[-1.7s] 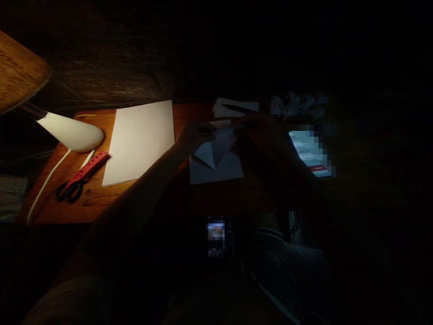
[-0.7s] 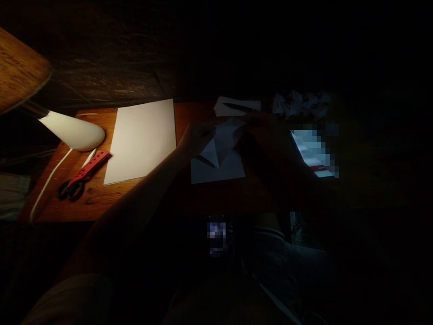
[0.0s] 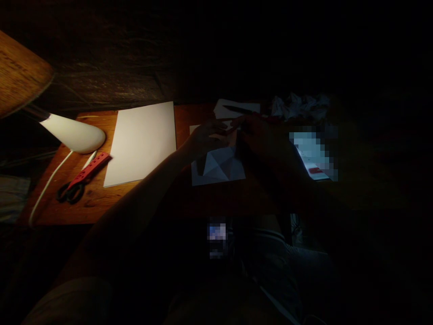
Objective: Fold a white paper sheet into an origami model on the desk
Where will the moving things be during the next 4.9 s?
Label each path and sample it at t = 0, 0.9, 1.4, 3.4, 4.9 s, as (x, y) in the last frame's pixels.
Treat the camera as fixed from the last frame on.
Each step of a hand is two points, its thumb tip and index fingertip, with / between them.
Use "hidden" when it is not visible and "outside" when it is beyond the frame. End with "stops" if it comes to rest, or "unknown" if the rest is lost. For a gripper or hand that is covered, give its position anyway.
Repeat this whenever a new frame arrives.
folded white origami paper: (221, 157) (220, 145) (225, 140) (223, 155) (217, 156)
left hand: (228, 145)/(226, 131) (224, 140)/(217, 125) (221, 132)/(216, 137) (220, 130)/(206, 142) (222, 124)/(216, 134)
right hand: (234, 134)/(231, 131) (224, 134)/(230, 143) (226, 133)/(235, 139) (226, 147)/(231, 151) (220, 149)/(227, 152)

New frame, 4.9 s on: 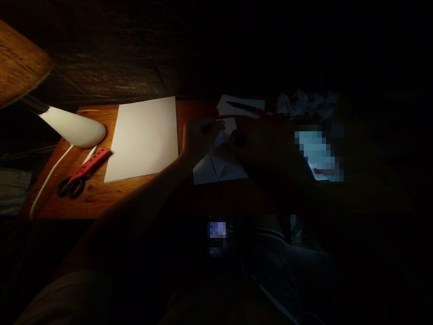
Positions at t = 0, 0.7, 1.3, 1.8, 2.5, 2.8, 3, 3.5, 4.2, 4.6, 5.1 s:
left hand: (225, 121)/(219, 131) (221, 115)/(210, 133) (224, 118)/(210, 136) (221, 118)/(210, 134) (218, 114)/(216, 127) (219, 115)/(217, 126) (221, 116)/(216, 128) (223, 115)/(217, 129) (222, 114)/(217, 130) (216, 108)/(216, 130) (217, 109)/(217, 127)

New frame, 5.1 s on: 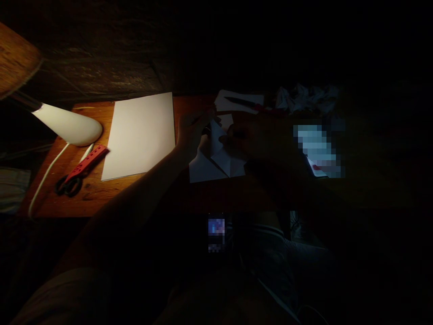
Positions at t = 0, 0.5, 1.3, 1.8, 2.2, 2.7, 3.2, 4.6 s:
folded white origami paper: (220, 147) (221, 147) (224, 143) (224, 138) (225, 134) (228, 133) (230, 129) (229, 136)
left hand: (213, 104)/(214, 123) (226, 119)/(214, 133) (228, 120)/(209, 136) (228, 122)/(212, 138) (225, 118)/(212, 137) (227, 124)/(212, 138) (228, 128)/(215, 138) (225, 134)/(209, 139)
right hand: (220, 138)/(231, 145) (221, 135)/(232, 142) (224, 132)/(235, 139) (227, 127)/(238, 137) (227, 123)/(240, 135) (227, 118)/(242, 133) (232, 116)/(243, 129) (227, 125)/(238, 133)

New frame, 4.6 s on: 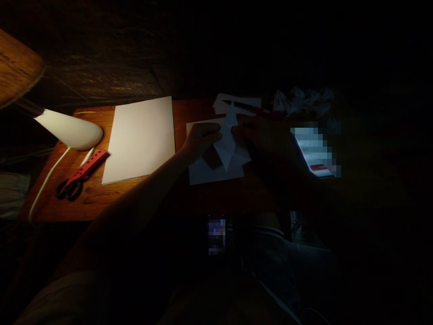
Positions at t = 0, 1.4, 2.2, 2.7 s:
folded white origami paper: (227, 138) (230, 148) (231, 149) (231, 151)

